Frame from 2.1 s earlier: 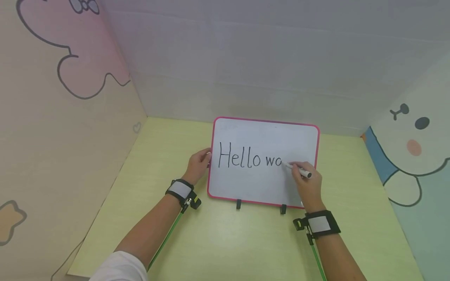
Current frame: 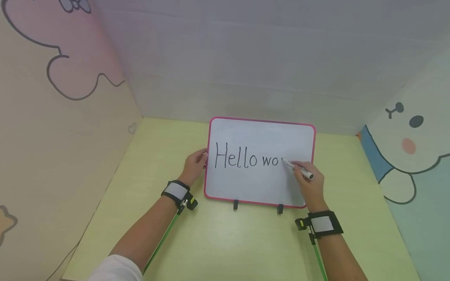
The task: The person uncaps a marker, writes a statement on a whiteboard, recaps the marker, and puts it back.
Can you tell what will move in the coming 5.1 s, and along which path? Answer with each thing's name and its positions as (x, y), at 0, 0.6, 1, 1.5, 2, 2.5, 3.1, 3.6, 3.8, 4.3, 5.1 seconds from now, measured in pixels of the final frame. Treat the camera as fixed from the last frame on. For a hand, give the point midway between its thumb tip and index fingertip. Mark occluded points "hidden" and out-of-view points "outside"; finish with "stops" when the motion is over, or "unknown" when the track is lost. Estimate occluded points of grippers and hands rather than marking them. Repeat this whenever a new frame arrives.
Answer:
white marker with black tip: (298, 168) (299, 173) (299, 173) (300, 168) (301, 167) (302, 167) (309, 167) (305, 164) (305, 165) (305, 168) (304, 173)
right hand: (292, 165) (294, 170) (294, 170) (294, 165) (296, 164) (296, 164) (304, 163) (301, 160) (300, 162) (300, 165) (299, 170)

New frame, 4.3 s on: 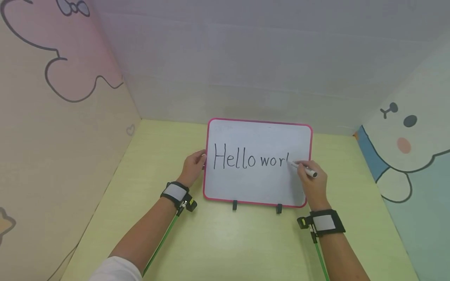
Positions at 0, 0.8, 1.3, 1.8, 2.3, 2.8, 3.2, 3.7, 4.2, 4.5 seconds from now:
white marker with black tip: (302, 168) (302, 172) (302, 173) (304, 172) (310, 171) stops
right hand: (297, 165) (296, 169) (298, 170) (300, 168) (306, 168) stops

